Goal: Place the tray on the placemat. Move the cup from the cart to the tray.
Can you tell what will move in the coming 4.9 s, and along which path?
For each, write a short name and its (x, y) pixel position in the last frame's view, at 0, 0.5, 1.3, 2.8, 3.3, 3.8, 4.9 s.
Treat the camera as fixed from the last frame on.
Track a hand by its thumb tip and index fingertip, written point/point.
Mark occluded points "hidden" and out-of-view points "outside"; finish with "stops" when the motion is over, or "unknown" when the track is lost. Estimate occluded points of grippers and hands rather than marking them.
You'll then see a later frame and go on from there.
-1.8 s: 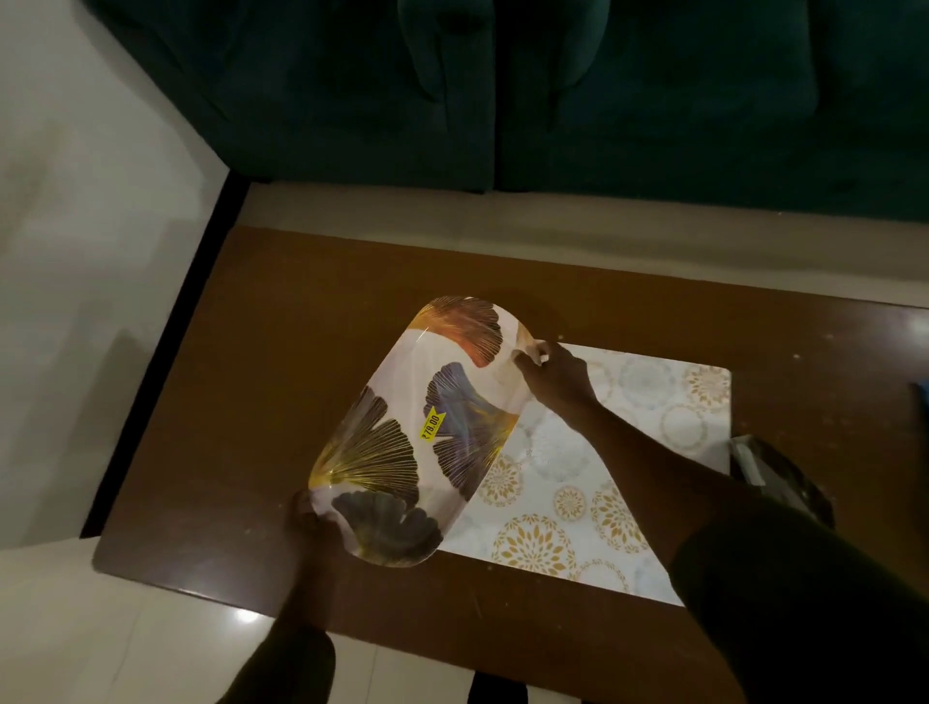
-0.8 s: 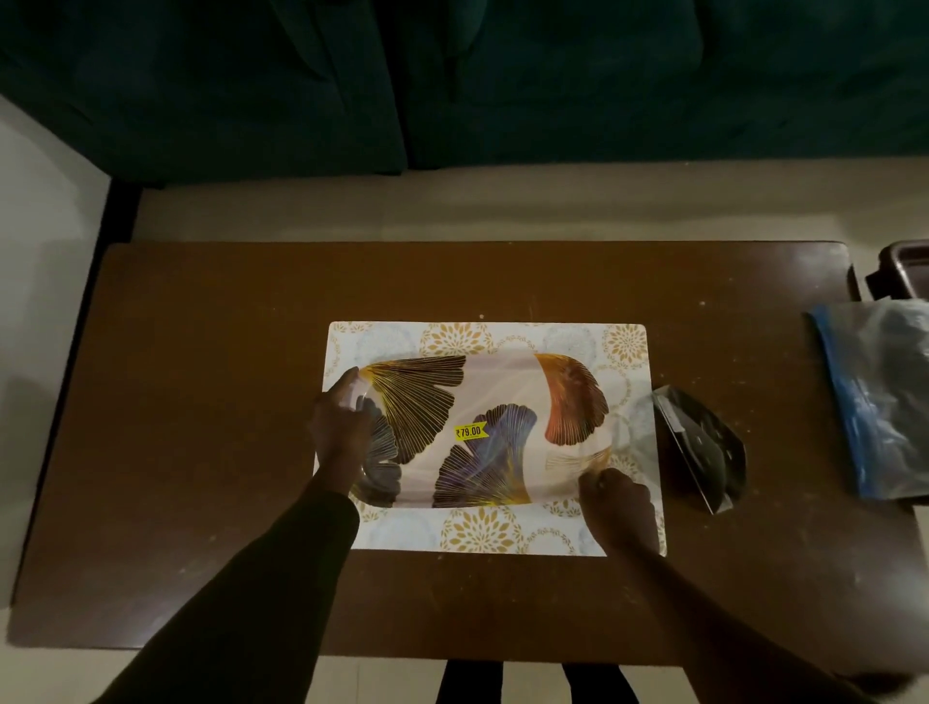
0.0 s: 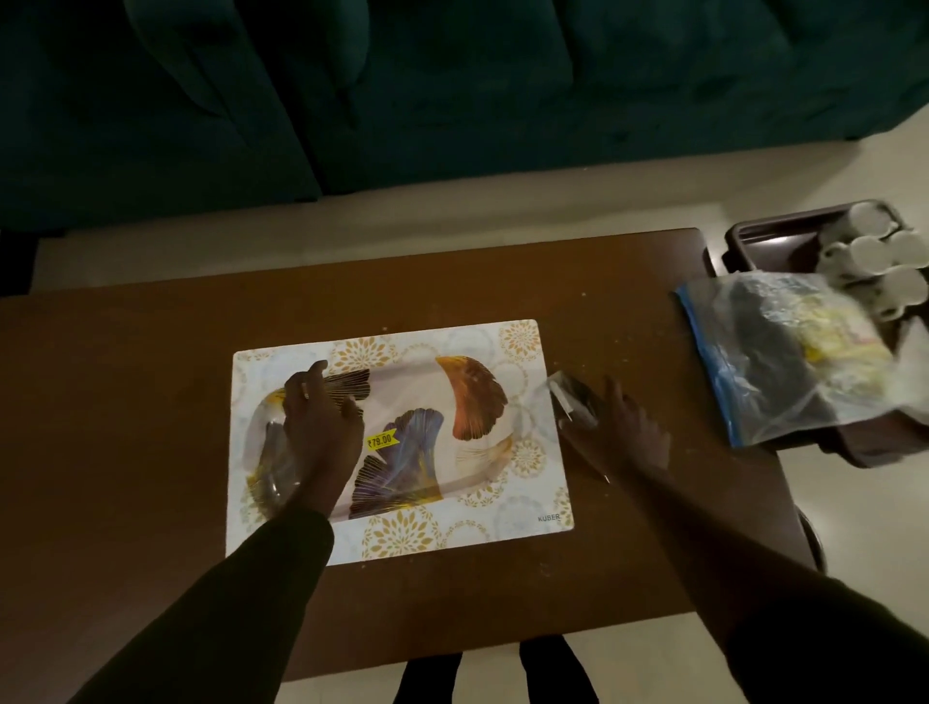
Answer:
metal napkin holder: (576, 404) (602, 417) (574, 408) stops
small white cup: (864, 258) (864, 258) (864, 258) (875, 254) (903, 250) (851, 226) (334, 391)
small white cup: (900, 287) (900, 287) (900, 287) (905, 286) (927, 286) (919, 250) (419, 360)
left hand: (345, 404)/(325, 366) (450, 381)/(429, 341) (715, 287)/(705, 242) (862, 276)/(852, 244) (911, 269)/(889, 240) (861, 254)/(826, 211) (362, 396)/(320, 359)
right hand: (565, 417)/(606, 377) (567, 407)/(591, 395) (907, 351)/(906, 339) (893, 301)/(922, 293) (901, 288)/outside (893, 262)/outside (420, 390)/(417, 333)

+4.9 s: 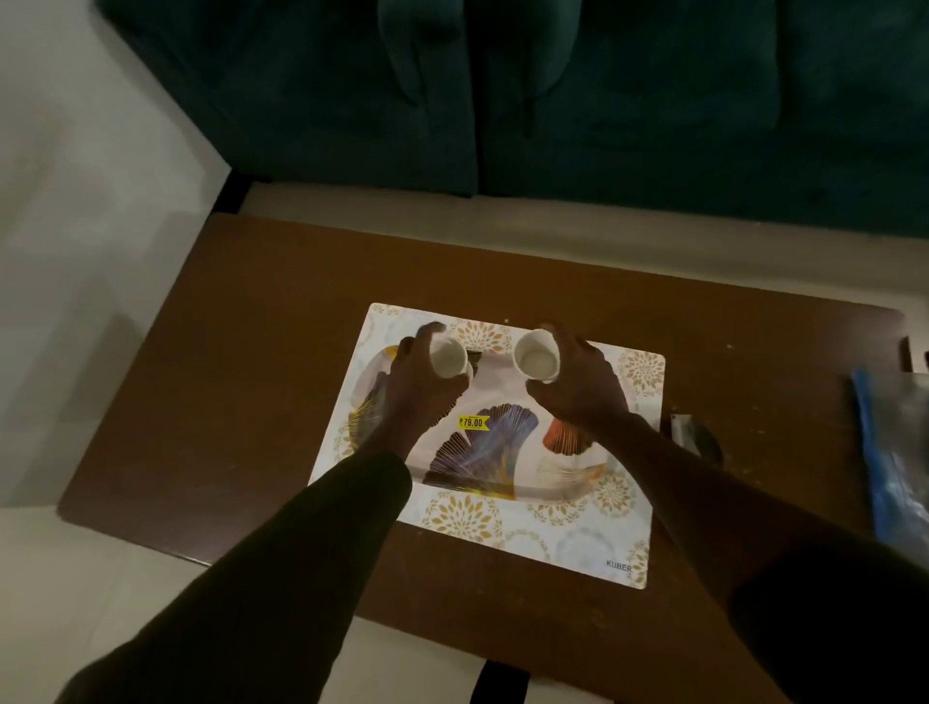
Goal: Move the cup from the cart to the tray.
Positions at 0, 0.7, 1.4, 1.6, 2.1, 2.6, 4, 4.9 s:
small white cup: (449, 359) (453, 367) (453, 369) (456, 368) (451, 376) (451, 378) hidden hidden
small white cup: (536, 356) (500, 372) (521, 392) (504, 390) (496, 385) (496, 388) hidden hidden
left hand: (471, 371)/(444, 327) (475, 397)/(442, 334) (468, 395)/(446, 346) (458, 396)/(457, 345) (459, 404)/(452, 351) (463, 413)/(451, 345) outside outside
right hand: (527, 384)/(542, 329) (489, 370)/(509, 341) (494, 395)/(539, 359) (492, 416)/(516, 366) (489, 409)/(506, 362) (481, 417)/(509, 362) outside outside

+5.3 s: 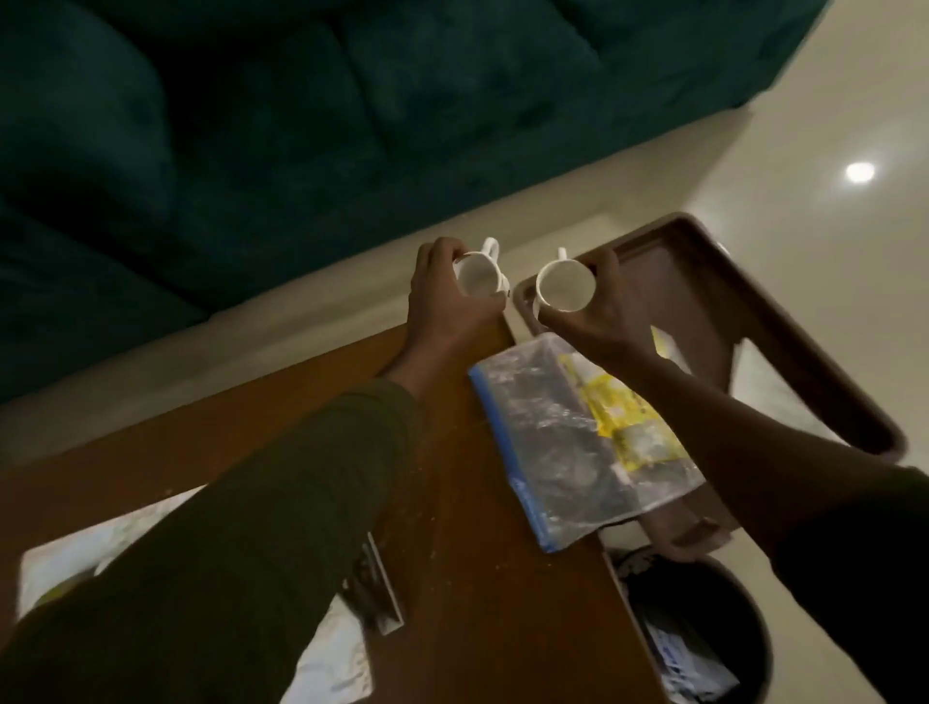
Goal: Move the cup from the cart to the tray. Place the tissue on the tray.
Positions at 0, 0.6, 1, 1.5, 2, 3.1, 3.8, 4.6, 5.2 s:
small white cup: (478, 276) outside outside (110, 688) outside (83, 682) (89, 677) stops
small white cup: (565, 286) (80, 558) (164, 644) (153, 670) (141, 682) (137, 658) (140, 654) stops
folded white tissues: (769, 392) (769, 392) (769, 392) (769, 392) (769, 392) (769, 392) (769, 392) (769, 392) (764, 410)
left hand: (508, 292)/(472, 254) outside (46, 658)/(36, 663) (94, 644)/(97, 670) outside/(62, 690) (100, 701)/(72, 670) (111, 570)/(114, 550) (587, 407)/(572, 368) (781, 443)/(770, 392)
right hand: (534, 303)/(574, 274) (67, 602)/(67, 496) (131, 664)/(188, 592) (116, 672)/(189, 620) outside/(145, 637) (130, 658)/(175, 613) (204, 538)/(210, 512) (715, 422)/(726, 398) (776, 480)/(790, 414)

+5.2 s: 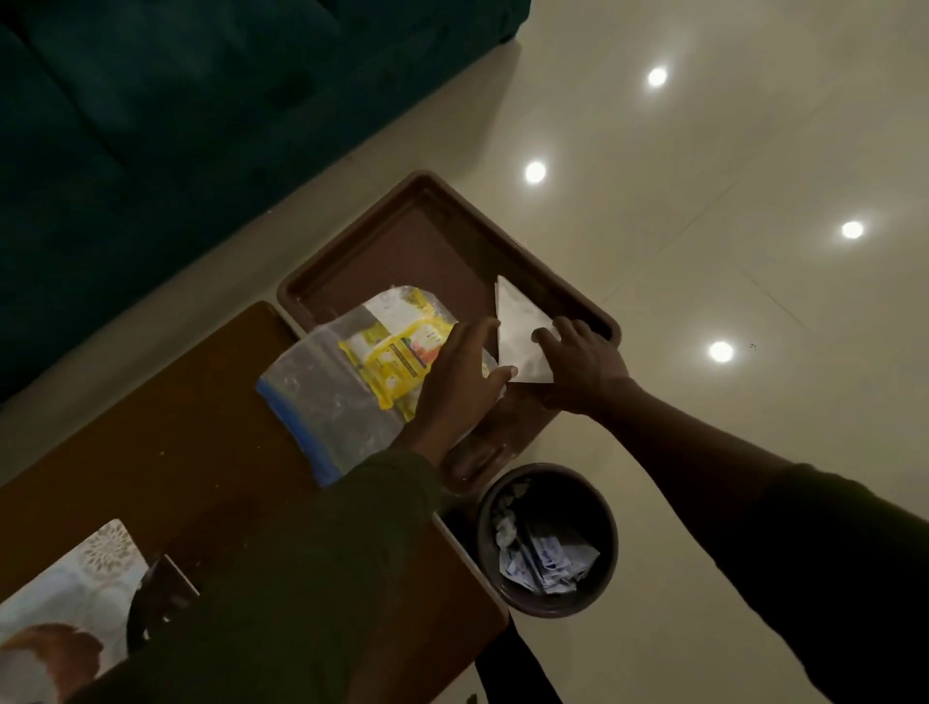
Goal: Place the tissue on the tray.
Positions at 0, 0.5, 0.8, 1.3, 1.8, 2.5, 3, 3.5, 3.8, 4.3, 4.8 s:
folded white tissues: (523, 337) (522, 331) (511, 267) (319, 319) (272, 428) (180, 446) (127, 527) (155, 618) (164, 622) (155, 640) (151, 645)
left hand: (517, 367)/(501, 325) (479, 355)/(471, 317) (457, 324)/(429, 296) (261, 356)/(295, 351) (204, 481)/(226, 440) (111, 460)/(154, 446) (48, 523)/(59, 504) (91, 598)/(97, 571) (99, 606)/(98, 581) (112, 604)/(114, 600) (117, 602)/(135, 584)
right hand: (538, 395)/(539, 334) (547, 367)/(550, 344) (544, 264)/(545, 250) (330, 299)/(319, 306) (249, 466)/(261, 433) (112, 469)/(130, 444) (82, 566)/(126, 502) (128, 657)/(126, 672) (135, 656)/(152, 650) (121, 703)/(145, 642) (143, 674)/(150, 673)

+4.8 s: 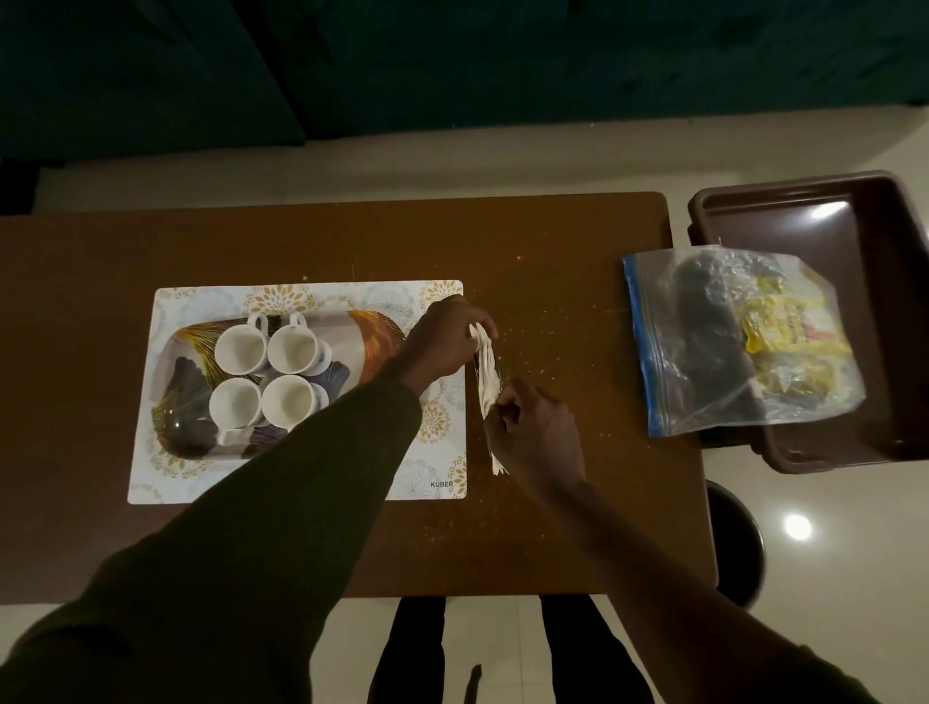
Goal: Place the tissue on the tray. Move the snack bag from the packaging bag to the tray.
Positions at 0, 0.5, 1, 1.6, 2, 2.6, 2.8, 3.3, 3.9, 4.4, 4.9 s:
folded white tissues: (488, 389) (498, 407) stops
clear zip bag with blue seal: (740, 340) (740, 340) (740, 340) (750, 335) (769, 336) (863, 318) (869, 295) outside (794, 361) (827, 373) (826, 400)
yellow soya chunks packet: (791, 322) (791, 322) (791, 322) (791, 322) (791, 322) (866, 347) (884, 337) (920, 216) (779, 377) (733, 378) (681, 350)
yellow soya chunks packet: (801, 375) (801, 375) (801, 375) (801, 375) (801, 375) (917, 381) (926, 378) (909, 239) hidden hidden hidden
left hand: (473, 341)/(494, 338) (518, 289)/(536, 278) (671, 462)/(667, 450) (684, 381)/(642, 370) (678, 351)/(692, 374) (885, 301)/(873, 304) (834, 278)/(758, 249) (918, 163)/outside (734, 356)/(742, 322) (785, 350)/(784, 301) (779, 358)/(794, 312)
right hand: (497, 405)/(500, 407) (607, 373)/(601, 376) (821, 469)/(812, 462) (828, 349)/(817, 332) (816, 328)/(801, 315) (863, 268)/(874, 271) (923, 242)/(928, 250) outside (831, 354)/(869, 316) (771, 376)/(755, 370) (668, 382)/(666, 378)

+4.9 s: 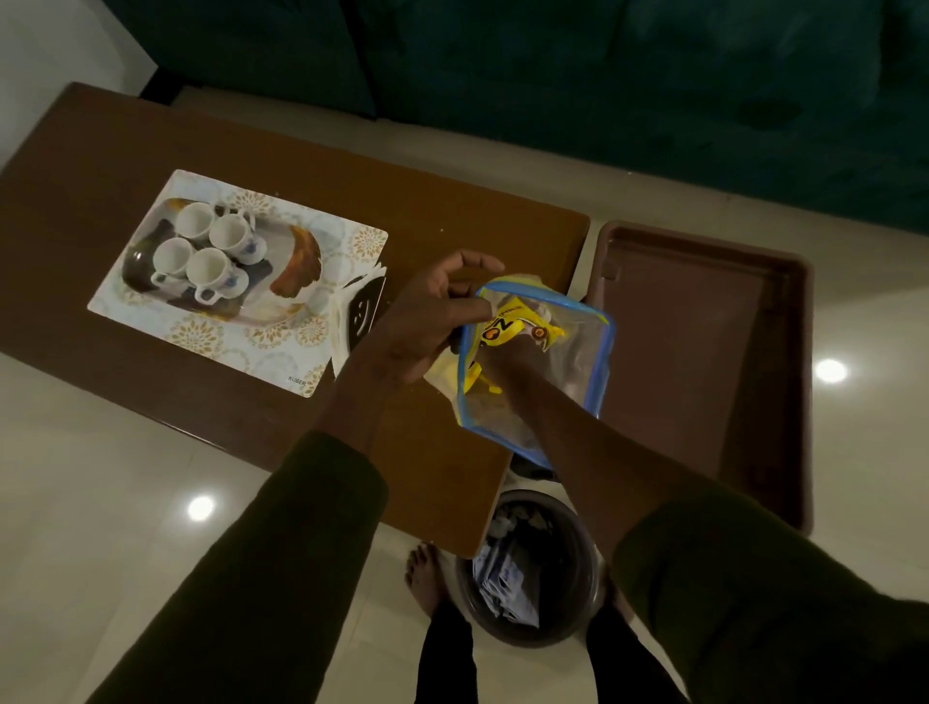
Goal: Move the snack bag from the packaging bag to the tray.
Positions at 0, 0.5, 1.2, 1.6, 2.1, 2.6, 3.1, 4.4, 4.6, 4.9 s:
clear zip bag with blue seal: (525, 363) (522, 352) (546, 310) (570, 308) (590, 322) (577, 326) (568, 352) (683, 300) (668, 294) (600, 307)
yellow soya chunks packet: (508, 331) (513, 323) (670, 196) (665, 366) (684, 399) stops
yellow soya chunks packet: hidden hidden (531, 319) (545, 326) (555, 332) (519, 334) (513, 331) (746, 154) (769, 115) (793, 213)
left hand: (493, 311)/(506, 272) (477, 308)/(487, 272) (477, 239)/(458, 201) (481, 250)/(472, 212) (511, 266)/(507, 227) (511, 277)/(508, 236) (517, 309)/(519, 266) (590, 206)/(594, 188) (563, 248)/(568, 218) (486, 231)/(496, 200)
right hand: (475, 346)/(487, 350) (480, 336)/(489, 322) (694, 170)/(724, 122) (686, 339)/(683, 325) (698, 287)/(685, 291) (534, 326)/(540, 334) (495, 333)/(516, 342) (779, 163)/(799, 152) (815, 133)/(856, 118) (835, 221)/(821, 201)

